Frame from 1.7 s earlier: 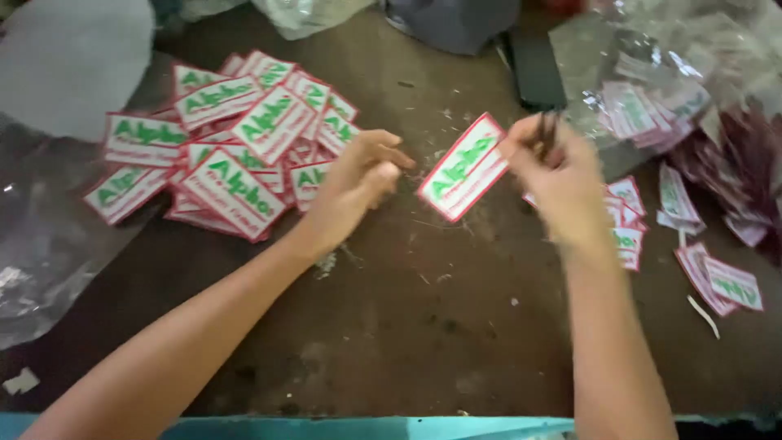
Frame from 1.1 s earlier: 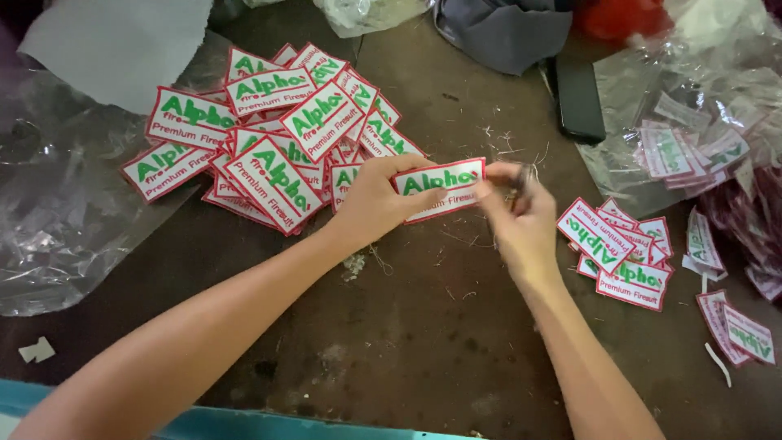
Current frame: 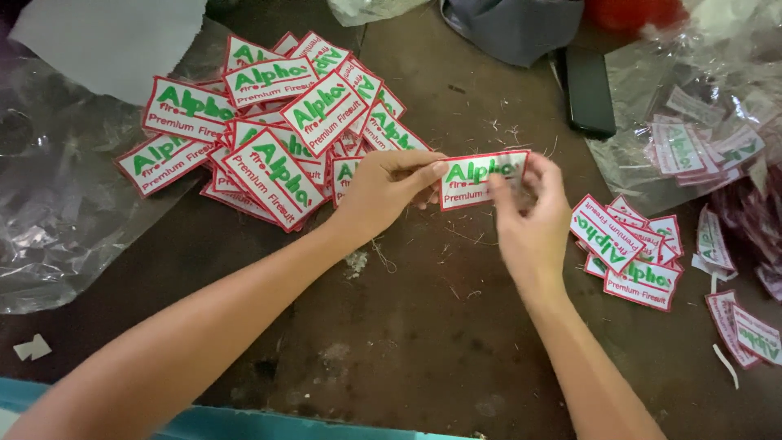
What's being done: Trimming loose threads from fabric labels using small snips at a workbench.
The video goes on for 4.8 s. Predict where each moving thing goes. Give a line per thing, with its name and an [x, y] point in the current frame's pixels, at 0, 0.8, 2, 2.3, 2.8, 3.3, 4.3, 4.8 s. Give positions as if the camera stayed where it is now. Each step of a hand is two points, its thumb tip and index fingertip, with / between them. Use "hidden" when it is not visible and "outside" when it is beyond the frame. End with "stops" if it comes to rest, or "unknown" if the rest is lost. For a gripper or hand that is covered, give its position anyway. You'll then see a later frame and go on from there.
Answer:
red-bordered Alpha fabric label: [484, 178] [494, 177] [449, 143] [451, 146] [451, 147] [455, 161] [476, 172] [472, 175]
small metal thread snips: [528, 193] [542, 184] [450, 195] [446, 195] [449, 197] [465, 192] [465, 189] [459, 197]
left hand: [442, 169]/[449, 155] [448, 171]/[455, 162] [425, 158]/[422, 154] [424, 160]/[420, 158] [424, 162]/[421, 160] [423, 150]/[426, 145] [429, 160]/[439, 152] [430, 165]/[438, 151]
right hand: [494, 174]/[524, 159] [509, 166]/[521, 164] [463, 206]/[465, 195] [465, 203]/[462, 194] [466, 203]/[464, 195] [465, 195]/[479, 177] [464, 201]/[478, 188] [454, 207]/[469, 197]

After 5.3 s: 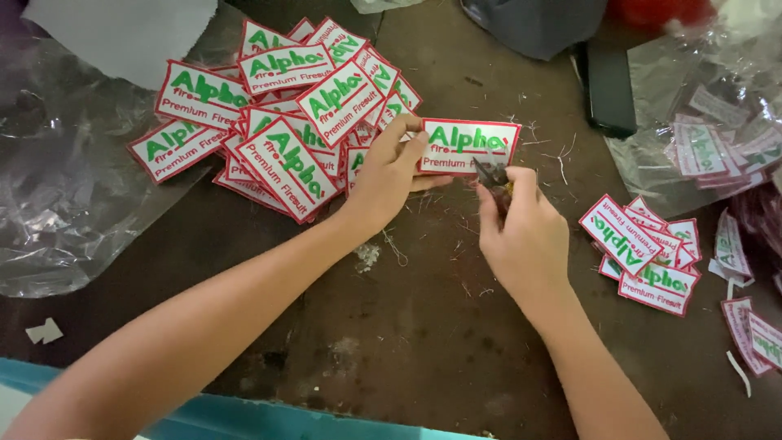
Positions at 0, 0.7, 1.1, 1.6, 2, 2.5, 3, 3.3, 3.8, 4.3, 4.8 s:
red-bordered Alpha fabric label: [469, 147] [464, 140] [465, 138] [464, 130] [467, 124] [471, 130] [471, 133] [470, 134] [471, 138] stops
small metal thread snips: [494, 181] [485, 179] [487, 173] [484, 171] [479, 179] stops
left hand: [419, 137]/[431, 132] [455, 165]/[437, 131] [456, 163]/[442, 130] [453, 158]/[442, 132] [448, 149]/[451, 143] [454, 157]/[456, 154] [445, 162]/[446, 162] [445, 161]/[441, 175] [450, 164]/[439, 181] [446, 163]/[443, 175] [453, 164]/[454, 144]
right hand: [482, 188]/[502, 181] [478, 194]/[495, 185] [483, 190]/[494, 181] [482, 189]/[491, 183] [468, 193]/[490, 185] [468, 195]/[493, 184] [466, 196]/[490, 183] [467, 194]/[490, 182] [473, 192]/[487, 187] [474, 193]/[484, 186] [466, 194]/[490, 183]

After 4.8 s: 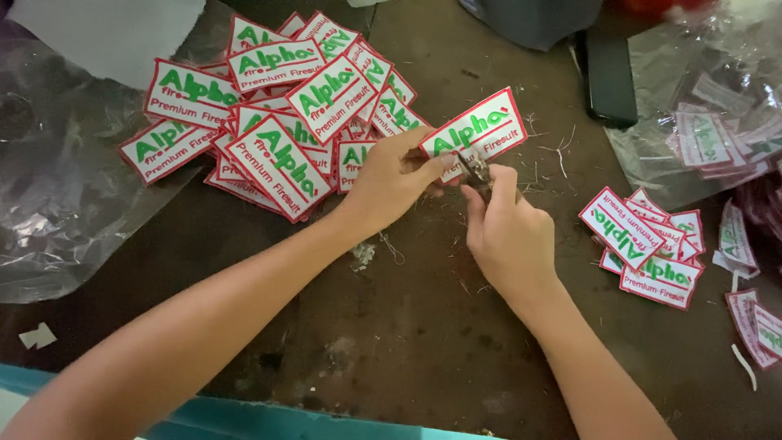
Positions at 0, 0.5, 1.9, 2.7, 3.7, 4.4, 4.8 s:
red-bordered Alpha fabric label: [474, 136] [477, 131] [472, 144] [442, 188] [465, 178] stops
small metal thread snips: [478, 174] [478, 174] [519, 170] [487, 176] [502, 169] [484, 173] [491, 175]
left hand: [451, 160]/[452, 139] [448, 157]/[450, 138] [444, 162]/[448, 138] [442, 146]/[465, 147] [449, 149]/[455, 144] [450, 163]/[453, 156] [449, 158]/[448, 145]
right hand: [465, 191]/[489, 179] [467, 191]/[492, 180] [502, 176]/[521, 165] [478, 187]/[503, 175] [491, 184]/[511, 176] [482, 188]/[500, 179] [485, 191]/[512, 183]

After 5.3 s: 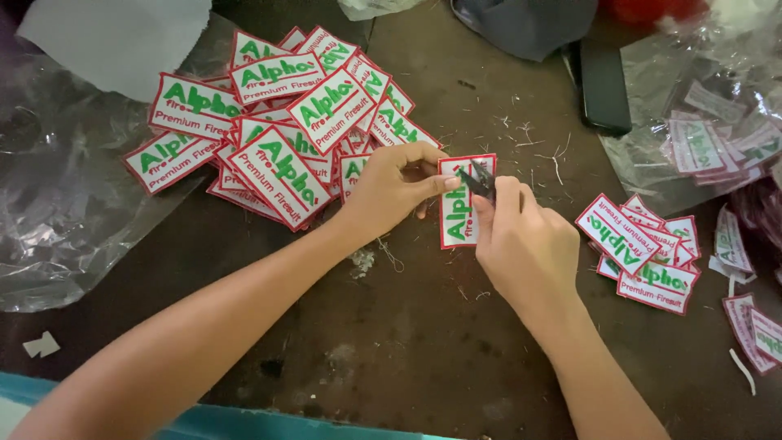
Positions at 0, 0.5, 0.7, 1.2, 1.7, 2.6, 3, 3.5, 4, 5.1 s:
red-bordered Alpha fabric label: [467, 202] [468, 202] [469, 200] [468, 192] [469, 196] [468, 195] [463, 200] [463, 188] [465, 198] [473, 162]
small metal thread snips: [481, 183] [480, 187] [478, 185] [486, 180] [486, 184] [481, 183] [476, 183] [487, 184] [485, 180] [514, 184]
left hand: [451, 181]/[451, 168] [450, 176]/[458, 164] [448, 171]/[458, 166] [446, 163]/[457, 156] [452, 168]/[462, 160] [453, 169]/[462, 160] [449, 168]/[458, 161] [442, 166]/[456, 147] [446, 174]/[461, 153] [449, 176]/[457, 161]
right hand: [477, 199]/[506, 196] [475, 202]/[501, 213] [472, 199]/[496, 204] [481, 196]/[502, 195] [474, 196]/[503, 193] [477, 197]/[490, 196] [475, 199]/[489, 198] [483, 196]/[498, 196] [481, 194]/[495, 195] [486, 185]/[536, 153]

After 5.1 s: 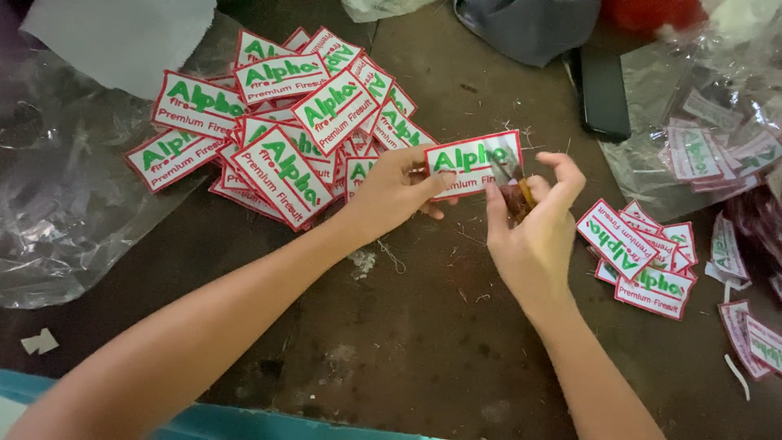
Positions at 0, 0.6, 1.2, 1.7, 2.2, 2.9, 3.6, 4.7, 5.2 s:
red-bordered Alpha fabric label: [474, 165] [473, 167] [439, 155] [379, 162] [372, 152] stops
small metal thread snips: [516, 188] [478, 193] [525, 168] [593, 184] [632, 170] [531, 179] [495, 174] [477, 181] [481, 181]
red-bordered Alpha fabric label: [616, 238] [616, 238] [616, 238] [617, 237] [619, 236] [480, 162] [472, 180] [460, 179] [460, 183]
left hand: [451, 179]/[459, 164] [431, 166]/[446, 160] [407, 147]/[408, 136] [403, 124]/[415, 115] [427, 164]/[441, 153] [451, 179]/[439, 126] [450, 184]/[454, 174] [437, 181]/[451, 166] [440, 183]/[449, 162]
right hand: [487, 188]/[537, 158] [466, 209]/[495, 199] [512, 183]/[536, 169] [567, 202]/[605, 212] [617, 189]/[620, 198] [515, 167]/[503, 172] [482, 191]/[505, 180] [478, 199]/[484, 192] [477, 197]/[491, 188]

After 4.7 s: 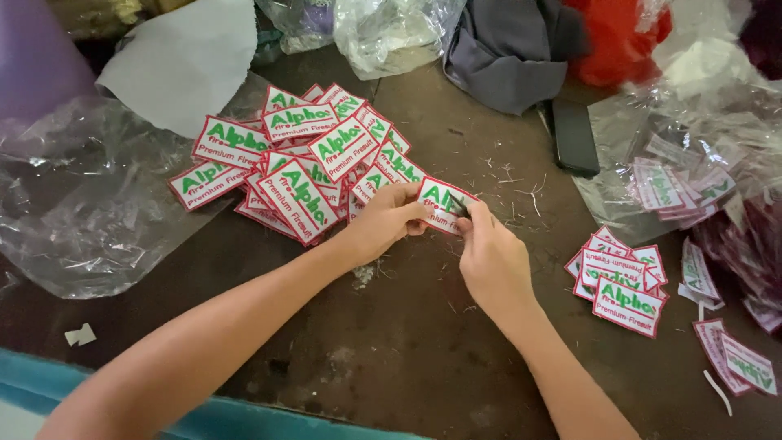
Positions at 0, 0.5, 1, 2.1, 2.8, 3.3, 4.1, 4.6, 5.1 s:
red-bordered Alpha fabric label: [446, 205] [446, 209] [455, 200] [458, 202] [463, 195] [467, 195] [464, 198] [460, 195] [457, 195]
left hand: [428, 209]/[440, 197] [430, 211]/[439, 193] [434, 204]/[438, 187] [444, 211]/[447, 200] [434, 198]/[443, 192] [433, 188]/[449, 190] [433, 193]/[445, 193] [427, 191]/[435, 188] [430, 187]/[440, 193]

